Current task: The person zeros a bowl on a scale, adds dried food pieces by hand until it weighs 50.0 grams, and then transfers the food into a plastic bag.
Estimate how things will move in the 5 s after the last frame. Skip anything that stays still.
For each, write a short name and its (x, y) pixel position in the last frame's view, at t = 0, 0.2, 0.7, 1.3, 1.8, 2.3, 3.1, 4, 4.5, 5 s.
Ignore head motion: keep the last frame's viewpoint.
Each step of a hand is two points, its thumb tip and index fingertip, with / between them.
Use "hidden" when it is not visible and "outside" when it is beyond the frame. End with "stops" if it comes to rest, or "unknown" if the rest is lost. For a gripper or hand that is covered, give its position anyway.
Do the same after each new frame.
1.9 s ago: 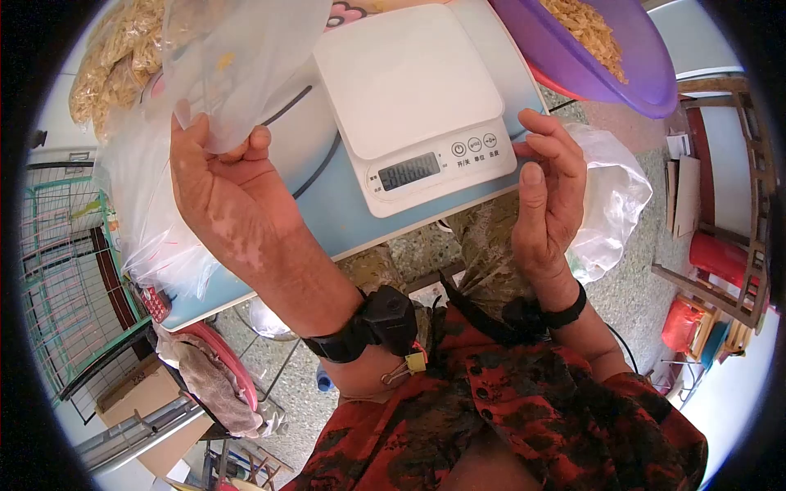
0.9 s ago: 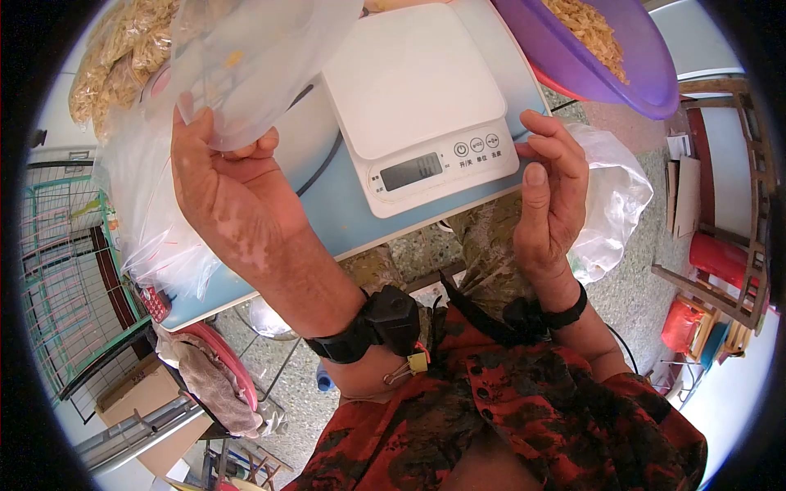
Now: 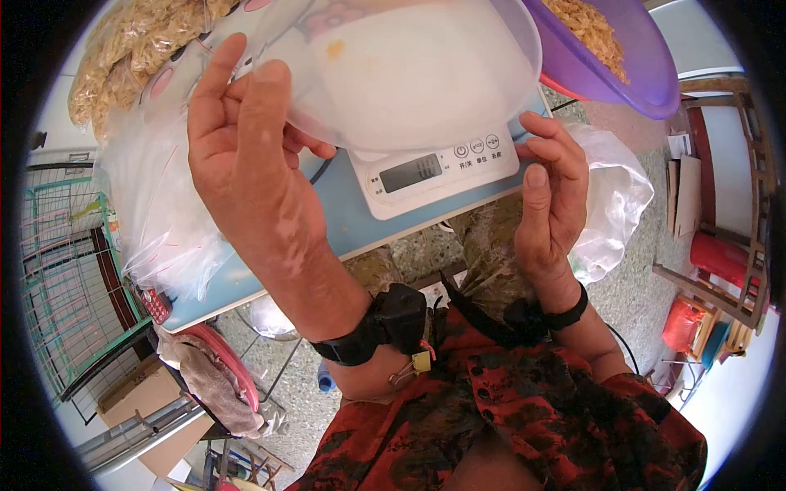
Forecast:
left hand: (265, 68)/(248, 44) (193, 95)/(206, 82) (158, 136)/(187, 108) (163, 130)/(191, 105) (183, 107)/(196, 91) (179, 107)/(203, 83) (179, 108)/(201, 88) (173, 116)/(205, 96) (184, 103)/(218, 86) (195, 103)/(230, 77)

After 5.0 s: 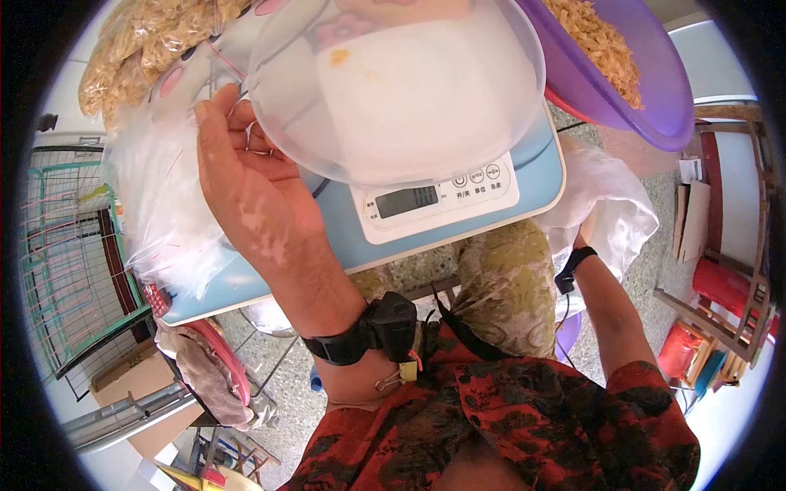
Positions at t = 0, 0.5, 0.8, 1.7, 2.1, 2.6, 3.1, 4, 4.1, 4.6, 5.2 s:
handful of dried yellow food strips: hidden hidden hidden (580, 241) (590, 240) (599, 252) (630, 264) outside outside (359, 42) (386, 62)
left hand: (197, 119)/(233, 91) (207, 111)/(242, 85) (204, 112)/(234, 96) (224, 102)/(241, 88) (233, 97)/(249, 88) (219, 111)/(234, 101) (214, 115)/(234, 102) (197, 117)/(215, 120) (198, 114)/(216, 117) (209, 107)/(224, 101) (201, 114)/(220, 108)
right hand: (543, 223)/(543, 203) (549, 225)/(551, 203) (571, 219)/(577, 201) (573, 215)/(570, 203) (600, 226)/(587, 215) (618, 239)/(601, 228) (648, 253)/(629, 242) unknown

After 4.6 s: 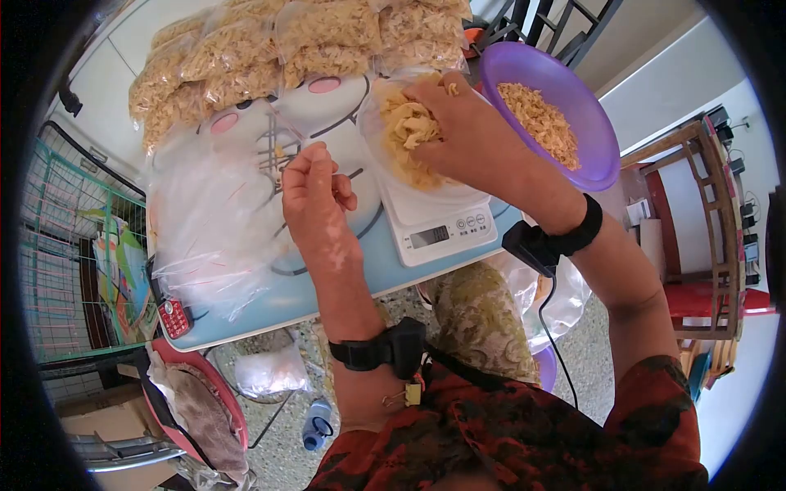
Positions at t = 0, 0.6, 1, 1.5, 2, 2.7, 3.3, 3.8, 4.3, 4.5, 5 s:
handful of dried yellow food strips: (413, 133) (431, 143) stops
small pinch of dried yellow food strips: hidden hidden hidden hidden hidden hidden (469, 121) (487, 119) (475, 123) (519, 107) (568, 101)
left hand: (319, 148)/(319, 150) (310, 151)/(315, 153) (303, 154)/(307, 156) (286, 162)/(291, 158) stops
right hand: (424, 147)/(413, 90) (469, 117)/(431, 70) (482, 98)/(450, 84) (522, 79)/(507, 58) (488, 100)/(485, 68) (448, 129)/(452, 112) (484, 85)/(484, 73) (510, 71)/(510, 57) (507, 76)/(505, 66) (533, 69)/(530, 63) (588, 92)/(584, 73)

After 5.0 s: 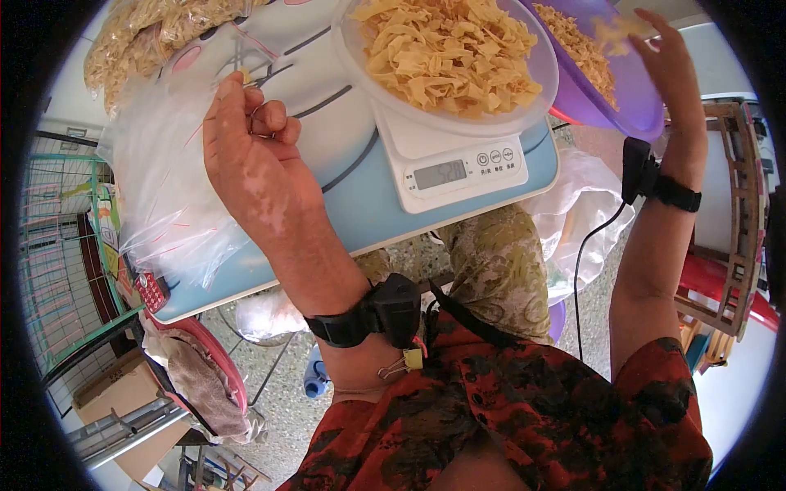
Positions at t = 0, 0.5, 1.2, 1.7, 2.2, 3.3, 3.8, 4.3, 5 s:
left hand: (227, 89)/(241, 77) (228, 82)/(239, 74) (233, 80)/(244, 74) (233, 83)/(245, 74) (233, 87)/(244, 75) (242, 73)/(253, 72) (237, 74)/(248, 70) (235, 78)/(247, 74) (244, 76)/(253, 70)
right hand: (643, 29)/(639, 8) (544, 22)/outside outside outside outside outside outside outside outside

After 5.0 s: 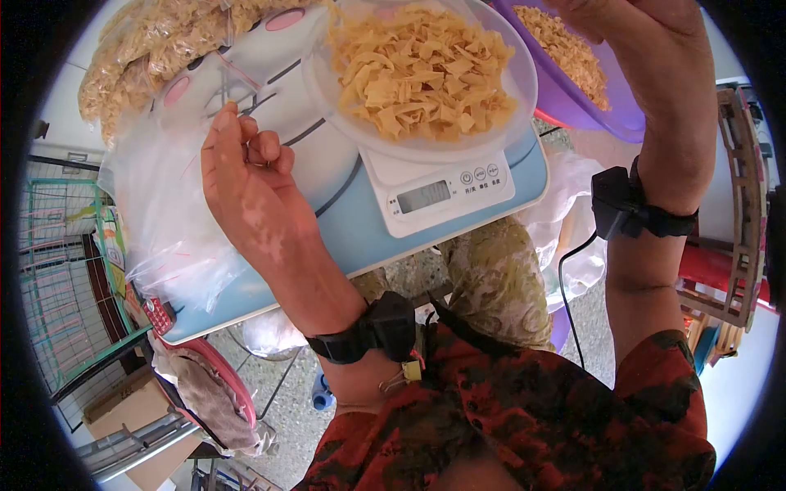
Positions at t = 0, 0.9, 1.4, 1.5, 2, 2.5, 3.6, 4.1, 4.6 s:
left hand: (225, 117)/(234, 108) (224, 119)/(233, 110) (226, 112)/(236, 106) (232, 109)/(241, 105) (253, 100)/(259, 89) (256, 99)/(267, 89) (263, 103)/(271, 91) stops
right hand: outside outside (632, 84)/(636, 54) (626, 100)/(627, 71) outside outside/(330, 2) (501, 25)/(460, 15) (499, 25)/outside (504, 11)/outside

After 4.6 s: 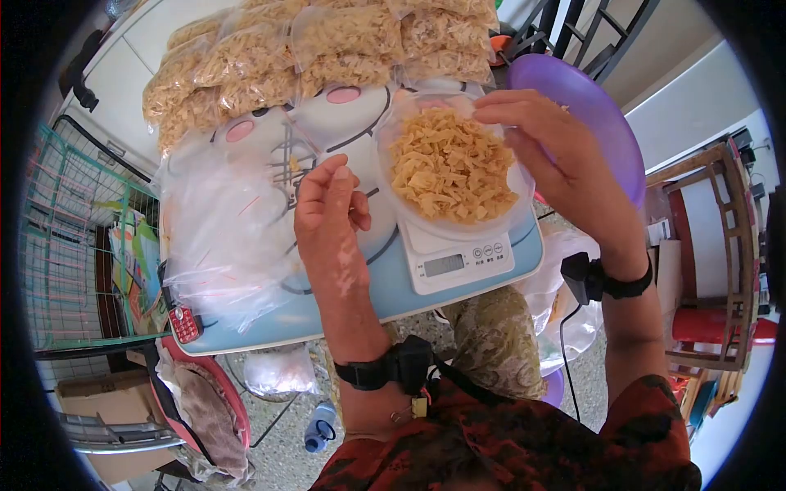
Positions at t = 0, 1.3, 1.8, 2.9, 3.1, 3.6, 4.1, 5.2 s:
clear plastic zip bag: hidden hidden hidden (225, 221) (215, 220) (213, 215) (227, 225) (478, 378)
left hand: (342, 169)/(343, 160) (361, 188)/(358, 180) (371, 240)/(365, 225) (207, 229)/(182, 224) (219, 229)/(205, 231) (211, 230)/(201, 232) (220, 233)/(218, 233) (437, 371)/(447, 355)
right hand: (516, 136)/(493, 117) (507, 342)/(510, 336) (507, 338)/(509, 334) (483, 339)/(487, 337) (482, 335)/(486, 334) (479, 339)/(482, 337) (482, 340)/(485, 337) (513, 330)/(478, 326)

